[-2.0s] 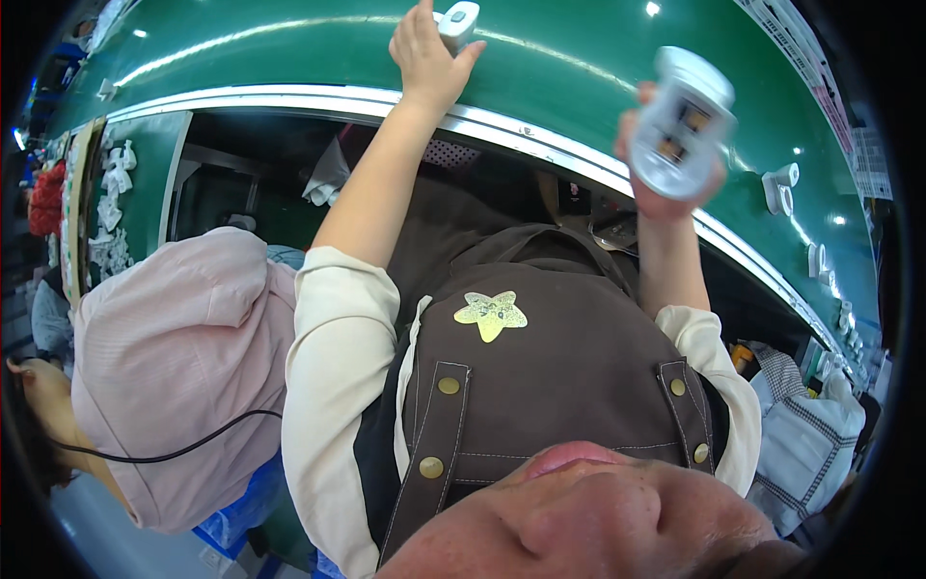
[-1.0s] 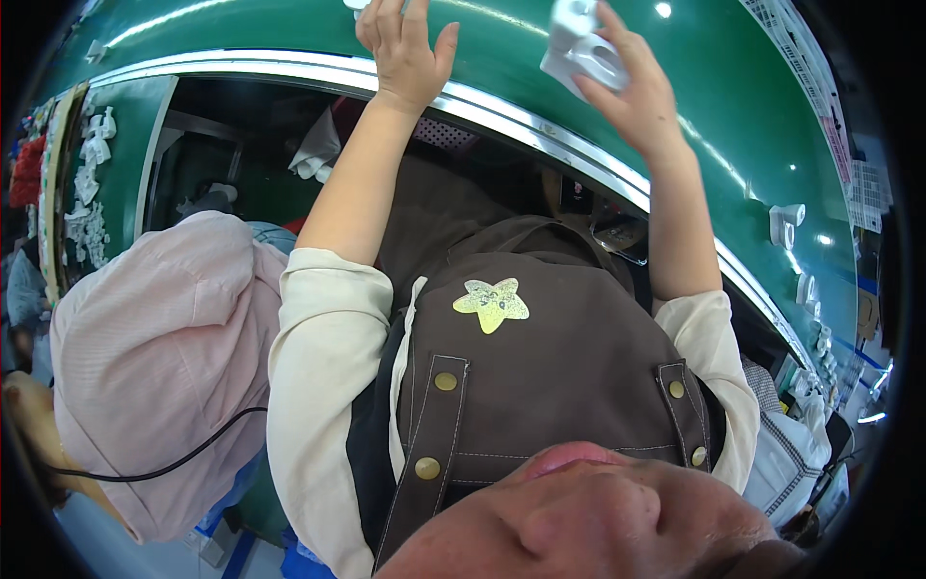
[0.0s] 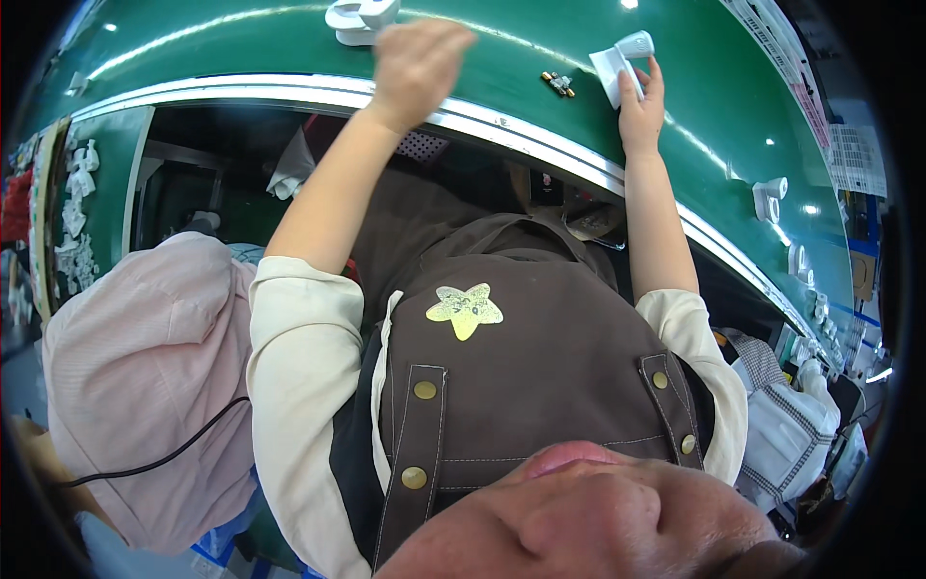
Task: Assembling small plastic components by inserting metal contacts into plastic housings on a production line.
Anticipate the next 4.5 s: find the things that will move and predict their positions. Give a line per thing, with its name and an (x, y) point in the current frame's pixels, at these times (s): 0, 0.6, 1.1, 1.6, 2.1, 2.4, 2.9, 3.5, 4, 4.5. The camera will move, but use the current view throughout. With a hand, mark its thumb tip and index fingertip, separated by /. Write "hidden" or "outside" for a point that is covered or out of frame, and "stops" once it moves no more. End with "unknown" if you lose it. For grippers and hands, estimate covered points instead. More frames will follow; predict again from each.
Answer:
white toy toilet: (619, 67) (618, 68) (618, 71) (703, 136) stops
white toy toilet: (362, 19) (362, 19) (362, 19) (406, 21) (503, 51) (512, 53) (505, 54) (503, 53) (508, 52) (523, 65)
black and gold battery: (553, 83) (557, 84) (457, 46) (361, 28) (359, 26) (478, 49) (476, 60) (481, 65) (494, 65) (513, 71)
black and gold battery: (564, 88) hidden hidden hidden hidden (452, 51) (454, 63) (463, 60) (473, 70) (483, 78)
left hand: (459, 56)/(471, 40) (545, 93)/(552, 86) (363, 15)/outside (364, 31)/(358, 24) (373, 28)/(364, 25) (484, 58)/(480, 40) (476, 70)/(469, 40) (486, 67)/(472, 47) (501, 87)/(491, 64) (525, 92)/(478, 45)
right hand: (618, 73)/(650, 59) (608, 79)/(644, 57) (605, 78)/(643, 63) (415, 38)/outside (556, 53)/(508, 56) (561, 58)/(516, 55) (557, 60)/(517, 50) (552, 67)/(518, 56) (556, 67)/(517, 52) (568, 75)/(529, 60)

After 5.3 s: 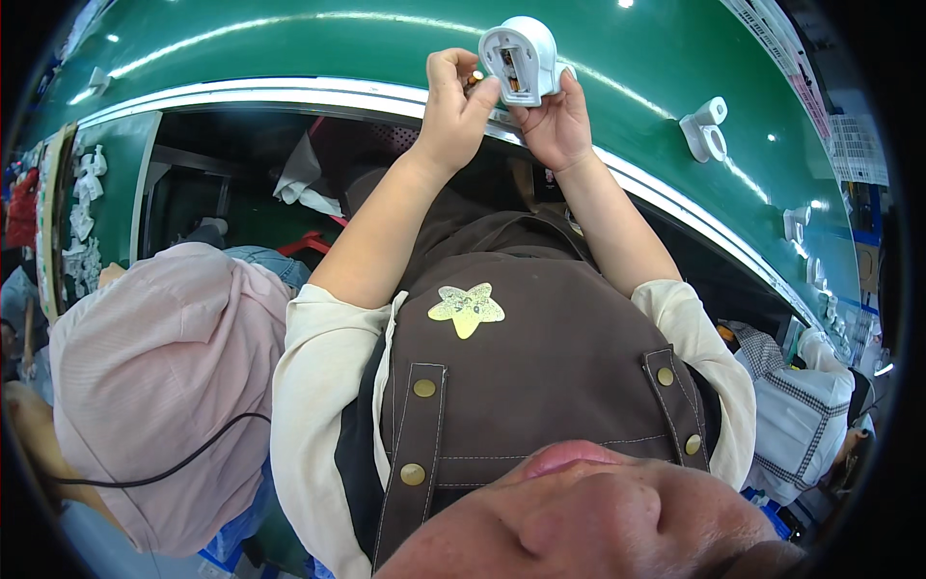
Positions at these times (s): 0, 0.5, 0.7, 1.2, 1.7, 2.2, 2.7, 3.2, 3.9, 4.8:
white toy toilet: (519, 61) (515, 57) (513, 57) (514, 56) (534, 61) (620, 46) (777, 169) (778, 182) (562, 41) (627, 67)
black and gold battery: (509, 69) (505, 72) (503, 74) (510, 76) (565, 60) (628, 48) hidden hidden hidden (559, 72)
black and gold battery: (475, 78) (490, 65) (488, 63) (493, 58) (526, 74) (623, 66) hidden hidden hidden (574, 94)
left hand: (494, 83)/(475, 60) (496, 79)/(497, 60) (486, 69)/(485, 51) (506, 67)/(495, 55) (537, 93)/(529, 55) (474, 54)/(459, 28) (470, 68)/(458, 59) (462, 64)/(450, 57) (462, 62)/(454, 53) (485, 70)/(485, 56)
right hand: (568, 70)/(534, 57) (560, 67)/(527, 58) (558, 66)/(526, 59) (560, 66)/(523, 56) (576, 72)/(539, 59) (646, 70)/(604, 35) (766, 188)/(743, 138) (778, 165)/(735, 109) (571, 56)/(616, 29) (634, 72)/(668, 68)

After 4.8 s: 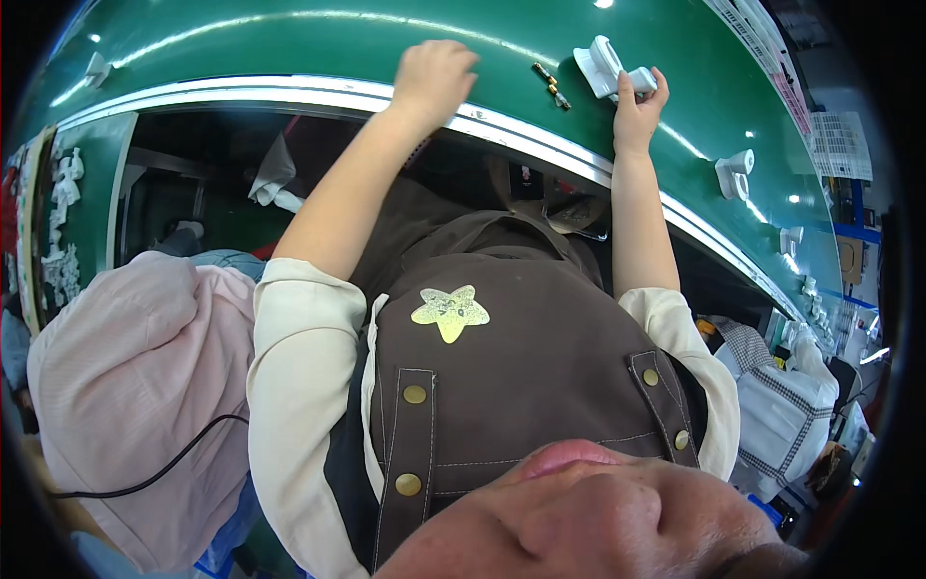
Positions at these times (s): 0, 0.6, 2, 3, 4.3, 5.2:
white toy toilet: (611, 69) (605, 69) (558, 77) (603, 75) (637, 104) (637, 104)
white toy toilet: hidden hidden hidden hidden (507, 50) (539, 71)
black and gold battery: (544, 74) hidden hidden hidden hidden (484, 58)
left hand: (468, 72)/(469, 58) (553, 107)/(558, 98) (520, 62)/(521, 53) (512, 53)/(518, 48) (518, 82)/(506, 48) (477, 59)/(482, 43)
right hand: (619, 74)/(652, 71) (606, 74)/(645, 68) (557, 105)/(580, 80) (603, 82)/(648, 64) (508, 93)/(550, 42) (574, 82)/(532, 70)

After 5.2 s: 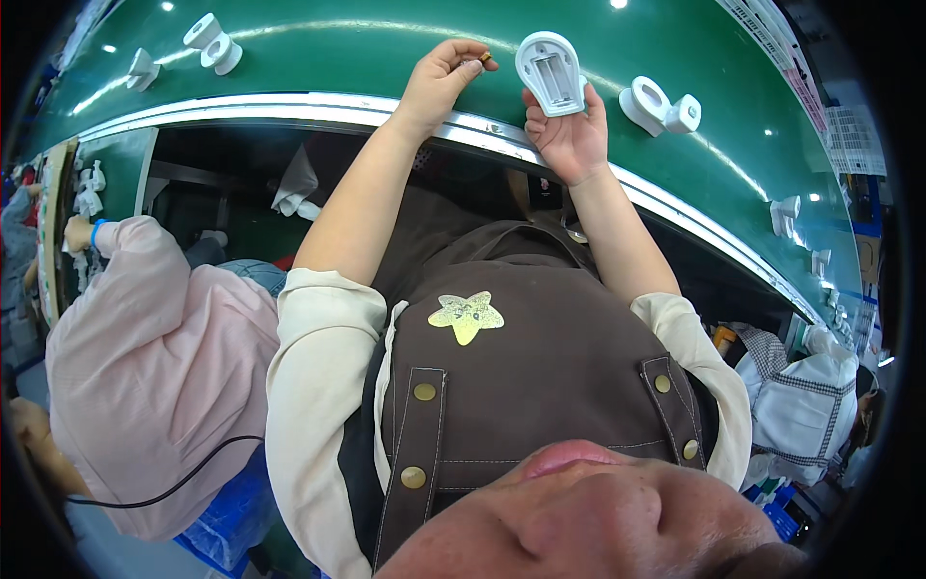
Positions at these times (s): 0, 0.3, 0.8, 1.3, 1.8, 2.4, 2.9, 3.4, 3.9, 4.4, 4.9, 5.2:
white toy toilet: (550, 74) (540, 72) (527, 69) (514, 65) (501, 57) (475, 54) (465, 51) (453, 51) (451, 56) (443, 50) (427, 50) (421, 49)
black and gold battery: (489, 62) (501, 68) (495, 62) (466, 46) hidden hidden hidden (401, 51) (404, 61) (408, 57) (395, 64) (388, 65)
black and gold battery: hidden (477, 76) (475, 72) (462, 62) hidden hidden hidden hidden (407, 69) (393, 75) (403, 66) (395, 55)
left hand: (483, 63)/(489, 47) (503, 88)/(506, 57) (496, 75)/(491, 47) (480, 62)/(470, 35) (485, 75)/(496, 65) (449, 99)/(461, 88) (438, 93)/(450, 81) (434, 85)/(433, 70) (423, 73)/(404, 38) (386, 81)/(391, 68) (385, 71)/(386, 61) (379, 61)/(371, 49)
right hand: (587, 85)/(542, 73) (577, 82)/(534, 72) (565, 78)/(523, 70) (554, 74)/(511, 68) (541, 71)/(499, 63) (521, 62)/(478, 57) (511, 61)/(472, 54) (497, 61)/(461, 52) (494, 61)/(458, 54) (485, 57)/(450, 51) (467, 55)/(436, 50) (457, 55)/(428, 48)

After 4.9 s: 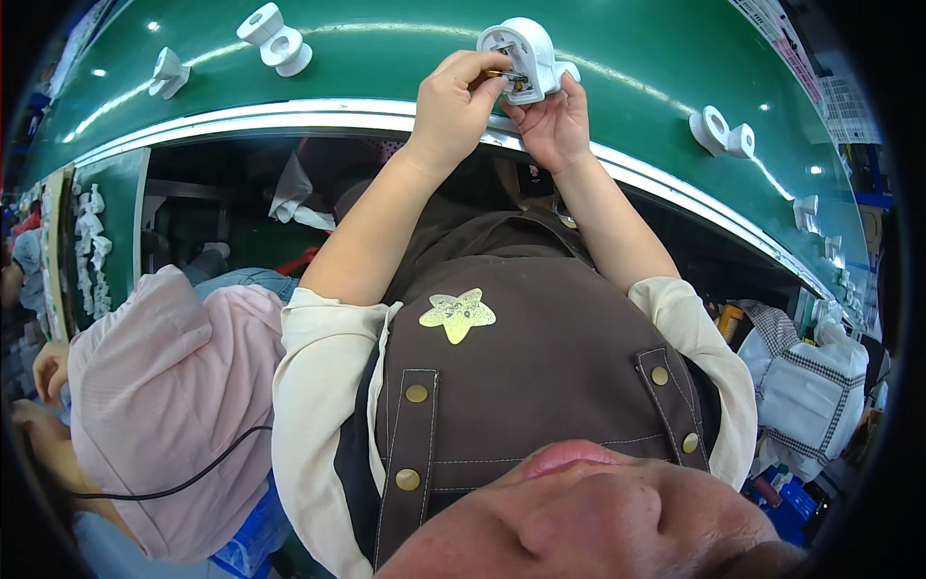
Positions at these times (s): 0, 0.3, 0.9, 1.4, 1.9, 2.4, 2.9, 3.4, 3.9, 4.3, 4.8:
white toy toilet: (524, 59) (513, 57) (500, 53) (640, 41) (826, 255) (620, 36) (522, 44) (595, 61) (601, 66) (602, 69) (607, 79)
white toy toilet: (276, 41) (276, 41) (276, 41) (276, 41) (276, 41) (276, 41) (276, 41) (276, 41) (276, 41) (276, 41) (366, 43)
black and gold battery: (518, 75) (510, 75) (499, 69) hidden hidden hidden (502, 83) (502, 83) (550, 66) (467, 49) (317, 48)
black and gold battery: (503, 74) (497, 62) (495, 66) hidden hidden hidden (527, 83) (527, 83) hidden hidden hidden
left hand: (503, 80)/(506, 69) (499, 69)/(493, 54) (502, 81)/(493, 48) (447, 51)/(434, 36) (469, 78)/(465, 69) (464, 77)/(462, 71) (455, 77)/(455, 74) (478, 85)/(488, 70) (548, 90)/(552, 83) (472, 54)/(476, 41) (330, 50)/(328, 34)
right hand: (569, 71)/(530, 59) (560, 69)/(521, 57) (548, 67)/(511, 57) (691, 77)/(648, 40) (828, 241)/(798, 197) (683, 54)/(682, 13) (536, 54)/(568, 17) (598, 71)/(643, 51) (618, 72)/(654, 57) (617, 76)/(641, 61) (378, 65)/(390, 8)

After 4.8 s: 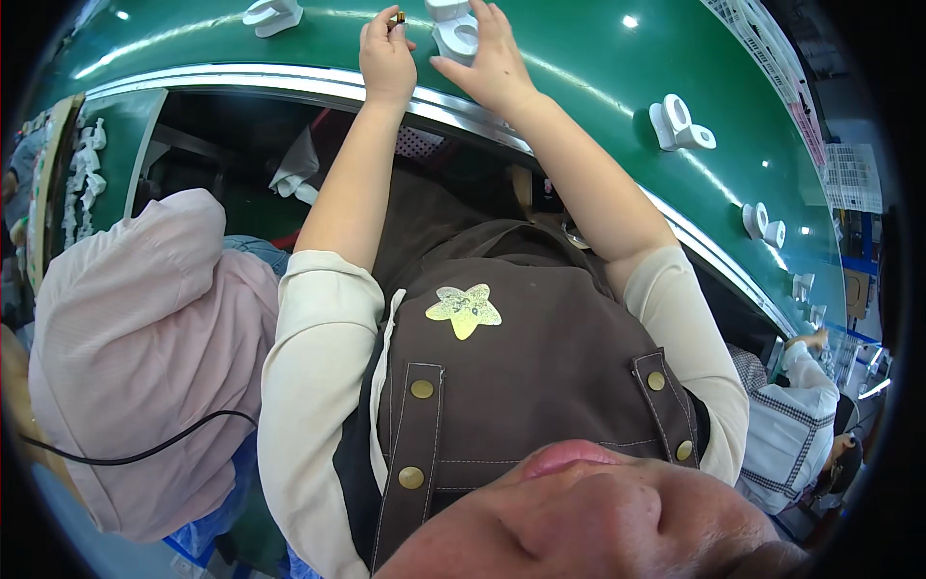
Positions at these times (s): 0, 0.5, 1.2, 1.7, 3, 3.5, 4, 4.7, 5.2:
white toy toilet: (454, 29) (488, 35) (566, 105) (545, 100) (509, 92) (508, 87) (497, 83) (497, 81) (504, 59)
black and gold battery: (396, 19) (409, 18) (459, 57) (466, 50) (504, 93) (507, 93) (503, 92) (497, 90) (541, 54)
black and gold battery: hidden hidden hidden hidden hidden (470, 84) (492, 96) (489, 85) (546, 78)
left hand: (396, 26)/(397, 9) (412, 27)/(413, 4) (448, 57)/(448, 45) (465, 59)/(461, 51) (508, 115)/(484, 60) (483, 100)/(487, 59) (498, 99)/(501, 84) (503, 108)/(499, 75) (470, 78)/(466, 38)
right hand: (448, 54)/(478, 0) (499, 41)/outside (584, 92)/(540, 75) (571, 89)/(529, 74) (551, 86)/(523, 66) (549, 82)/(518, 67) (536, 83)/(522, 63) (534, 81)/(521, 65) (593, 76)/(552, 45)

